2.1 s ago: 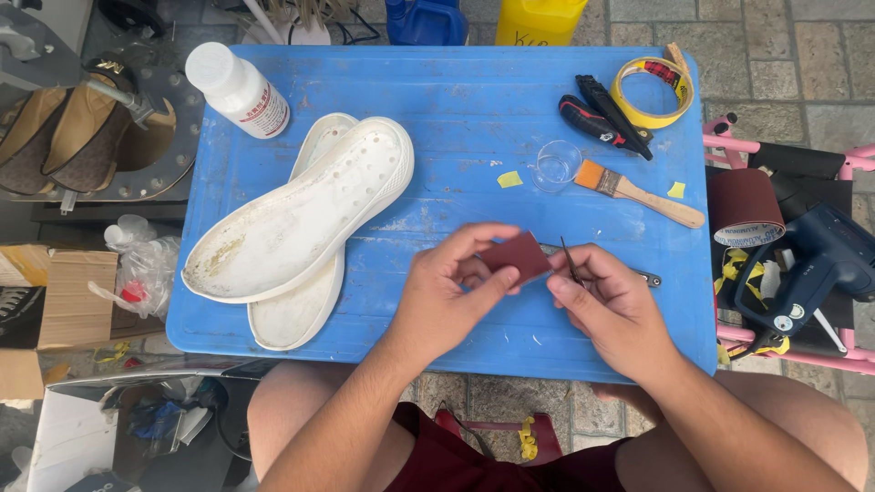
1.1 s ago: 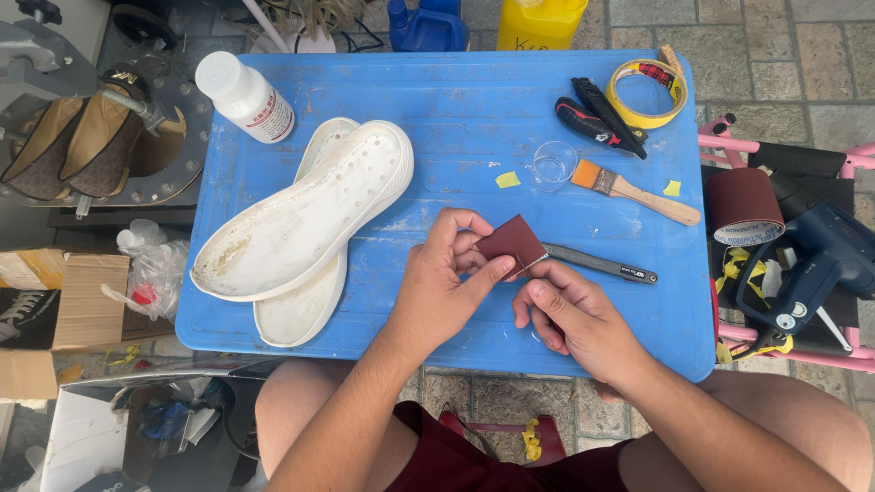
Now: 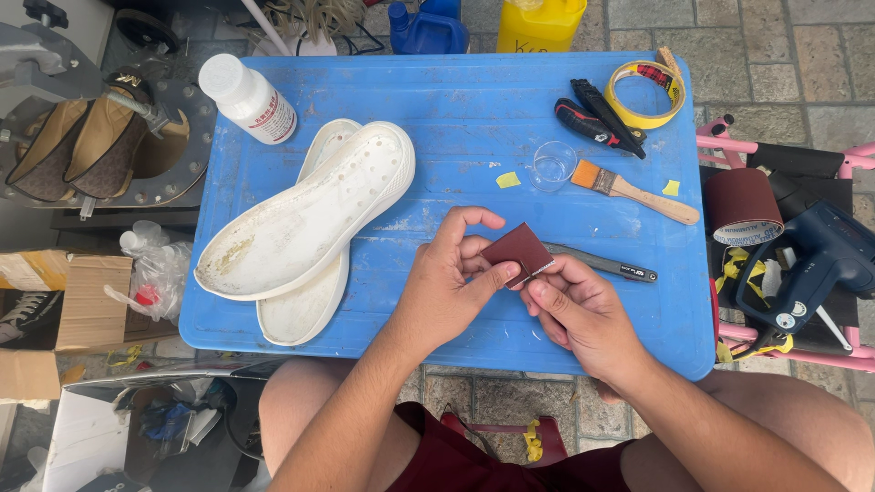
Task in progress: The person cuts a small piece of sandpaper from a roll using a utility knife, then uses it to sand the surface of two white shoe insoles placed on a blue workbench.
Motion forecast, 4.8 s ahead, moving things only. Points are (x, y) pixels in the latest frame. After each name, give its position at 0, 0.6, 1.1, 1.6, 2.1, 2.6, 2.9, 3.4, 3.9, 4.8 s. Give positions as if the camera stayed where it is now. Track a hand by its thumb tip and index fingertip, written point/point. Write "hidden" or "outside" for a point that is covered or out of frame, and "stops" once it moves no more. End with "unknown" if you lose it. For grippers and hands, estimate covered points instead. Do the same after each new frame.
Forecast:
small dark red sandpaper piece: (518, 253) (519, 256) (519, 258) (514, 256) (519, 265) (521, 264) (485, 226) (501, 239) (524, 256) (505, 233)
red-handled thread snips: (533, 283) (533, 284) (538, 284) (534, 282) (538, 288) (539, 289) (559, 289) (546, 289) (541, 280) (545, 279)
left hand: (513, 267)/(499, 226) (513, 269)/(497, 226) (512, 269)/(497, 226) (507, 267)/(489, 227) (514, 276)/(499, 235) (517, 276)/(501, 232) (485, 240)/(470, 208) (501, 256)/(492, 212) (491, 245)/(517, 234) (514, 251)/(462, 177)
right hand: (539, 282)/(523, 280) (541, 285)/(529, 287) (540, 292)/(532, 288) (543, 286)/(514, 288) (535, 292)/(513, 290) (532, 293)/(510, 278) (538, 306)/(542, 278) (547, 288)/(520, 285) (547, 282)/(526, 287) (547, 279)/(539, 294)

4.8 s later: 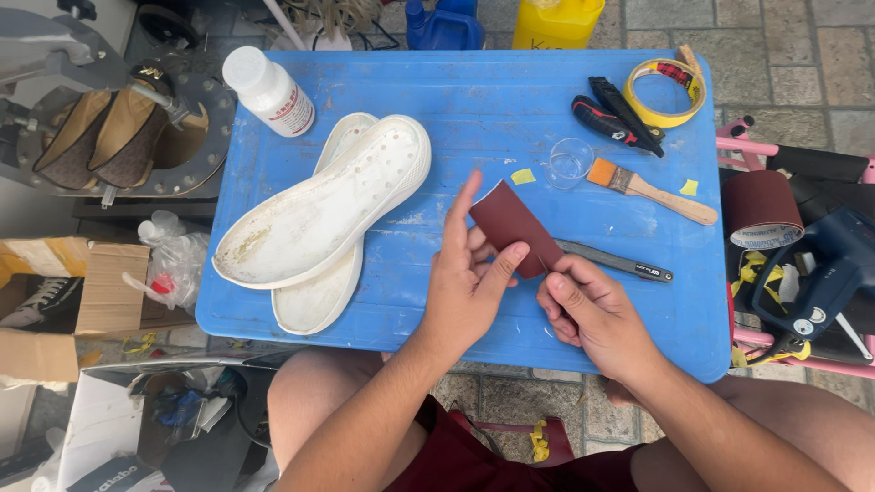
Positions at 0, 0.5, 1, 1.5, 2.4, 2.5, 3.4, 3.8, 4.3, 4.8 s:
small dark red sandpaper piece: (514, 230) (511, 220) (494, 213) (503, 253) (507, 272) (505, 271) (506, 267) (509, 273) (511, 279) (517, 280)
red-handled thread snips: (552, 277) (544, 294) (546, 287) (546, 293) (550, 315) (551, 315) (533, 295) (532, 299) (530, 303) (534, 306)
left hand: (523, 248)/(471, 173) (508, 241)/(463, 176) (489, 236)/(453, 165) (511, 299)/(515, 218) (503, 312)/(530, 255) (500, 312)/(530, 258) (497, 307)/(529, 249) (502, 320)/(538, 255) (502, 319)/(531, 267) (511, 323)/(539, 269)
right hand: (554, 277)/(546, 292) (547, 284)/(527, 293) (545, 284)/(518, 275) (549, 287)/(521, 278) (547, 294)/(527, 305) (547, 295)/(525, 304) (536, 299)/(523, 302) (534, 299)/(533, 312) (534, 306)/(534, 322) (534, 304)/(537, 320)

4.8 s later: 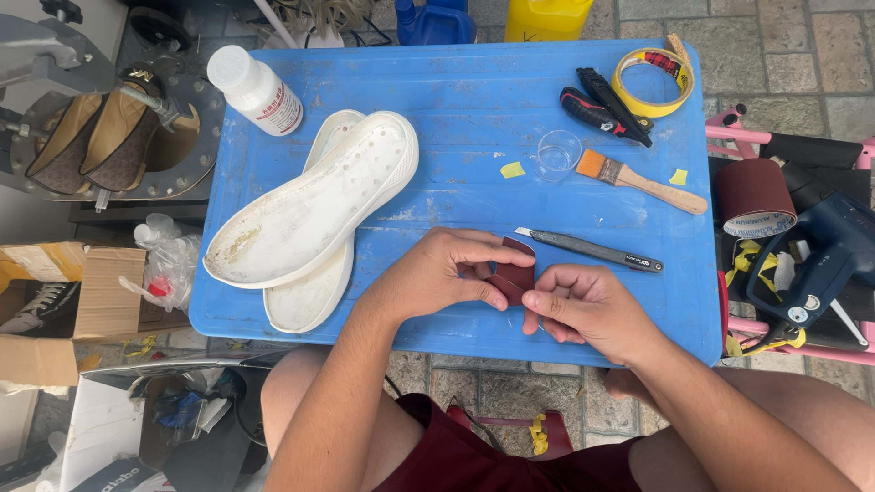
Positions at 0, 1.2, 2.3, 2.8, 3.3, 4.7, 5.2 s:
small dark red sandpaper piece: (513, 272) (529, 273) (489, 247) (489, 234) (529, 242) (506, 229) (537, 240)
red-handled thread snips: (530, 298) hidden (575, 256) (602, 211) (626, 216) stops
left hand: (507, 315)/(534, 260) (518, 321)/(545, 269) (489, 255)/(490, 231) (495, 234)/(487, 246) (522, 242)/(532, 226) (503, 235)/(494, 203) (535, 267)/(533, 226)
right hand: (531, 297)/(534, 312) (529, 298)/(524, 261) (552, 280)/(549, 241) (604, 235)/(604, 196) (537, 289)/(545, 239) (673, 169)/(689, 144) (551, 254)/(547, 223)

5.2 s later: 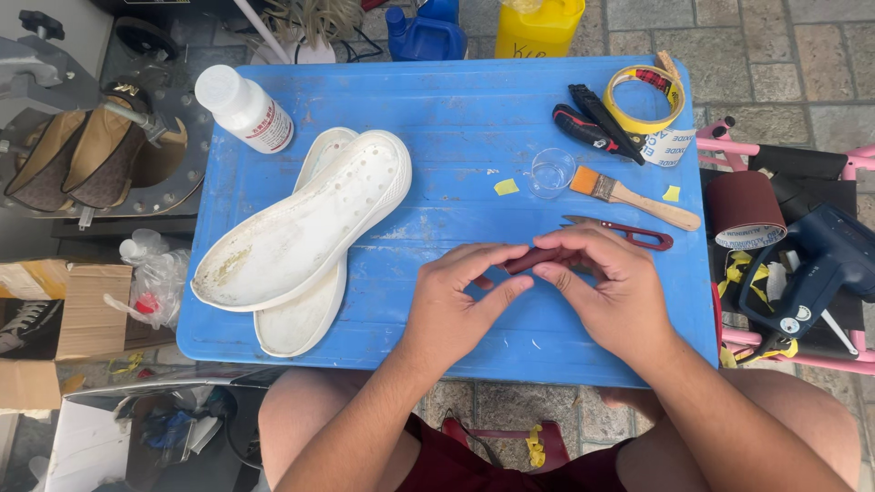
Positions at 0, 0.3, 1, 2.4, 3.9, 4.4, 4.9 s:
small dark red sandpaper piece: (530, 258) (529, 258) (517, 274) (481, 277) (478, 283) (483, 255) (489, 257)
white shoe sole with stained toe: (304, 225) (304, 225) (304, 225) (430, 255) (455, 265) (459, 266) (463, 251)
left hand: (528, 286)/(526, 245) (518, 275)/(517, 248) (512, 276)/(514, 271) (399, 277)/(430, 229) (449, 264)/(472, 235) (454, 265)/(478, 240) (452, 253)/(478, 225)
right hand: (544, 271)/(539, 241) (549, 265)/(538, 235) (526, 267)/(520, 263) (482, 281)/(476, 273) (477, 280)/(492, 287) (486, 254)/(498, 261) (486, 255)/(493, 256)

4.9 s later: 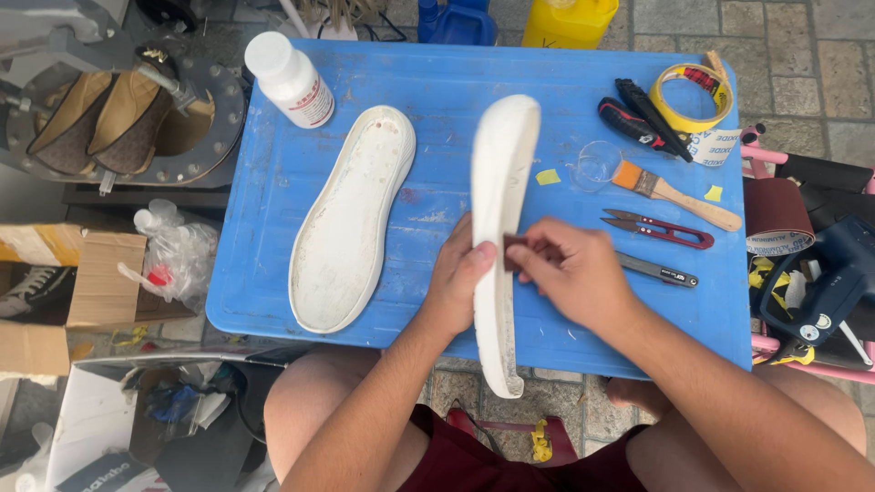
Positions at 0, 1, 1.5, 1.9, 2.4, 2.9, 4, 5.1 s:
small dark red sandpaper piece: (517, 253) (523, 249) (517, 250) (496, 277) (493, 270) (500, 254) stops
white shoe sole with stained toe: (499, 243) (497, 186) (502, 189) (481, 207) (479, 204) (490, 198) (497, 179) (493, 184)
left hand: (485, 246)/(506, 220) (481, 213)/(506, 189) (480, 202)/(504, 185) (462, 194)/(490, 192) (457, 196)/(485, 198) (462, 255)/(450, 209) (460, 235)/(454, 213) (461, 237)/(454, 225)
right hand: (514, 251)/(521, 252) (518, 250)/(532, 252) (514, 254)/(530, 238) (524, 302)/(498, 281) (518, 304)/(488, 288) (521, 287)/(493, 269) (512, 291)/(487, 269) (503, 295)/(488, 277)

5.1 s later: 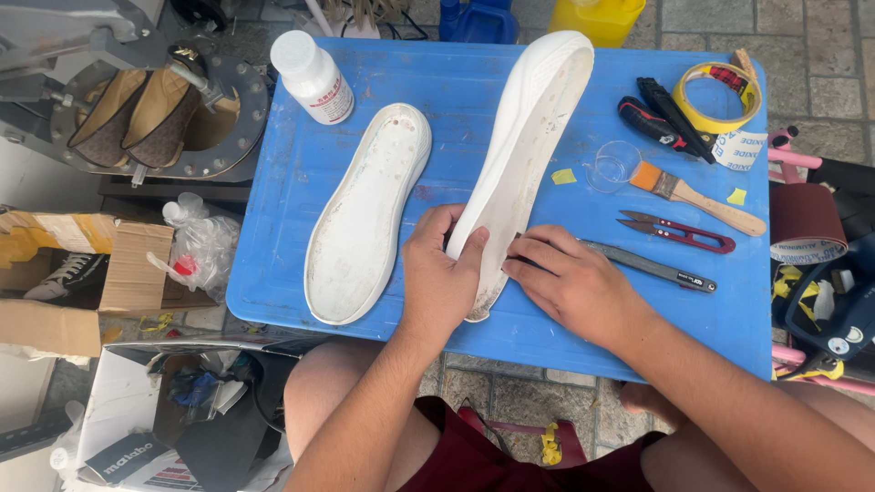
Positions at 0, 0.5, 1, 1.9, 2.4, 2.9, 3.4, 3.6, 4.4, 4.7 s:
small dark red sandpaper piece: (515, 251) (497, 288) hidden hidden hidden (528, 219) (512, 237) (530, 212) (536, 216) (539, 218)
white shoe sole with stained toe: (517, 176) (514, 175) (519, 173) (472, 235) (470, 271) (473, 285) stops
left hand: (481, 230)/(474, 217) (478, 227)/(471, 216) (480, 228)/(475, 216) (457, 272)/(443, 255) (471, 246)/(445, 221) (477, 272)/(512, 191) (483, 269)/(515, 187) (481, 270)/(511, 190) (483, 267)/(512, 187) (484, 264)/(509, 183)
right hand: (521, 290)/(507, 272) (516, 318)/(497, 301) (521, 309)/(504, 291) (512, 335)/(501, 316) (497, 383)/(481, 366) (533, 251)/(518, 231) (522, 267)/(505, 247) (534, 251)/(518, 226) (532, 254)/(509, 236) (543, 222)/(546, 194)

